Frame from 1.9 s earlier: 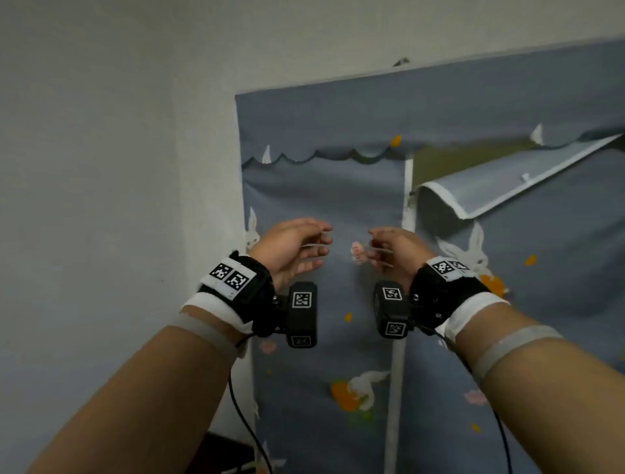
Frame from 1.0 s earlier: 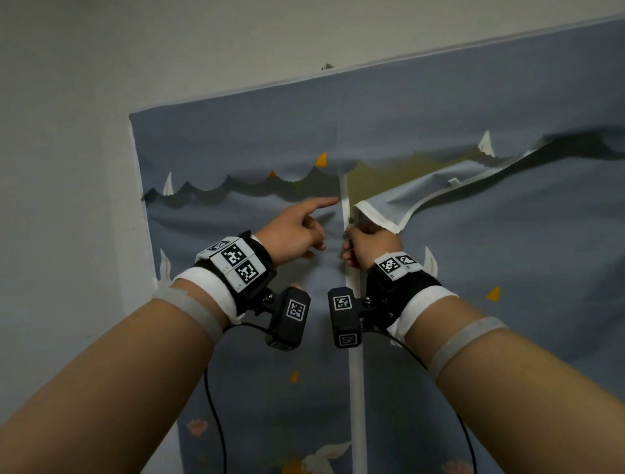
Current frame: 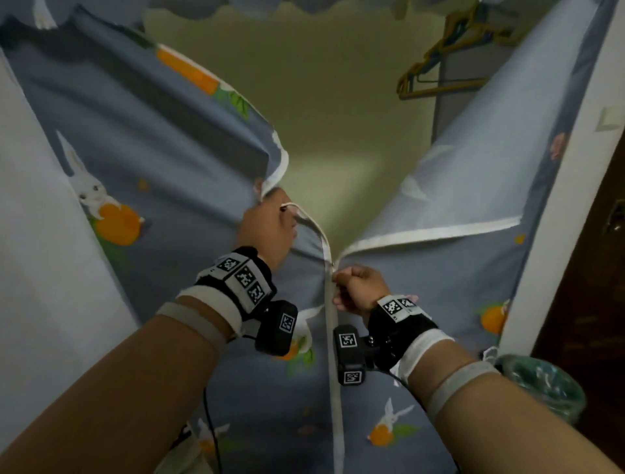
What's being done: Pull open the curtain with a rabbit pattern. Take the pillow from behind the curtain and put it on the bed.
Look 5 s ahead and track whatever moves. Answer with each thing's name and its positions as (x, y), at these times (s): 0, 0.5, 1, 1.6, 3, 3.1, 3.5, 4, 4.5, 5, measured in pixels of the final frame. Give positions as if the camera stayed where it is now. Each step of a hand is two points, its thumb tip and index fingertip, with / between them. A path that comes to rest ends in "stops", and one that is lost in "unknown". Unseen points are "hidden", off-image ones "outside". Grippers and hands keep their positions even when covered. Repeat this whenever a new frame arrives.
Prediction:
blue rabbit-pattern curtain panel: (195, 225) (210, 306) (209, 354) (233, 371) (183, 392) (179, 394) (217, 366) stops
blue rabbit-pattern curtain panel: (449, 264) (435, 300) (414, 341) (413, 341) (432, 355) (439, 345) (461, 284) (477, 268) (514, 265) (548, 294)
left hand: (290, 208)/(291, 214) (343, 363)/(337, 368) (277, 408)/(279, 405) (331, 415)/(335, 428) unknown
right hand: (334, 276)/(336, 279) (349, 382)/(346, 383) (342, 430)/(343, 437) (344, 429)/(344, 432) (336, 425)/(328, 416) (346, 399)/(339, 379) (409, 358)/(401, 352) (452, 315)/(451, 304) (449, 329)/(473, 305) (512, 407)/(512, 428)

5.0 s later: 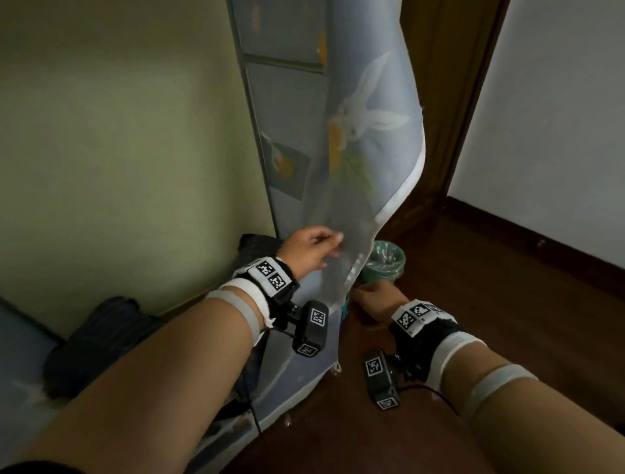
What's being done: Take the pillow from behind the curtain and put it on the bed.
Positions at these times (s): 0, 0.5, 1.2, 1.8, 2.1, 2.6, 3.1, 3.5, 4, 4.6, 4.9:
blue rabbit-pattern curtain panel: (361, 186) (312, 200) stops
blue plaid pillow: (254, 254) (254, 254) (205, 285) (198, 287) (161, 300) hidden hidden hidden hidden hidden hidden
left hand: (341, 237)/(343, 239) (220, 324)/(217, 327) (208, 319)/(204, 324) (162, 314)/(161, 319) (78, 331)/(88, 343) unknown
right hand: (350, 293)/(352, 310) (251, 332)/(263, 320) (229, 343)/(249, 348) (227, 314)/(254, 299) (197, 305)/(213, 278) unknown

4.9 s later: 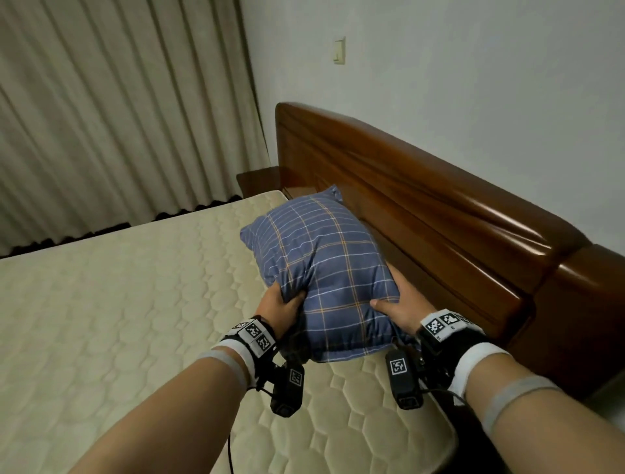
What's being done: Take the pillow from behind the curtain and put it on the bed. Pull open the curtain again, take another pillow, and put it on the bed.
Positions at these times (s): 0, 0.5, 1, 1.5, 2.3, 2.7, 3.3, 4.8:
blue plaid pillow: (322, 269) (304, 246) (278, 214) (281, 225) stops
left hand: (306, 291)/(301, 285) (281, 245)/(278, 236) (257, 203)/(249, 199) (293, 211)/(291, 212) outside unknown
right hand: (369, 299)/(382, 258) (329, 249)/(335, 227) (291, 205)/(299, 193) (306, 206)/(314, 200) outside unknown

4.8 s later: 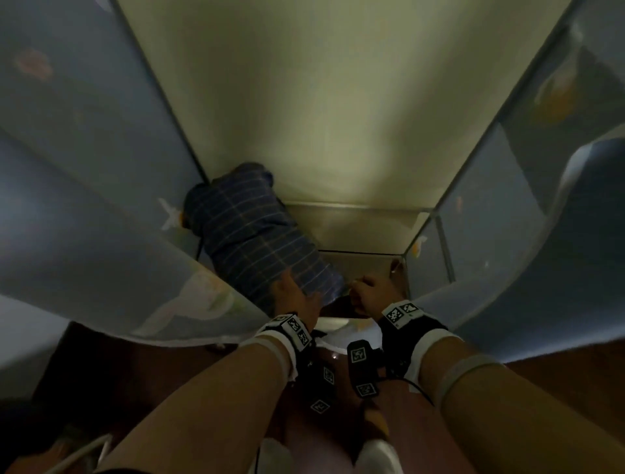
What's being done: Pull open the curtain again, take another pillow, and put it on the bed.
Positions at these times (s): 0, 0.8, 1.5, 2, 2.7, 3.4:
blue plaid pillow: (256, 237) (262, 245) (259, 229) outside hidden hidden
left hand: (319, 294)/(289, 273) (275, 293)/(262, 296) (243, 272)/(245, 263) unknown
right hand: (350, 284)/(349, 293) (329, 282)/(325, 286) (330, 256)/(351, 236) outside/(97, 370) unknown

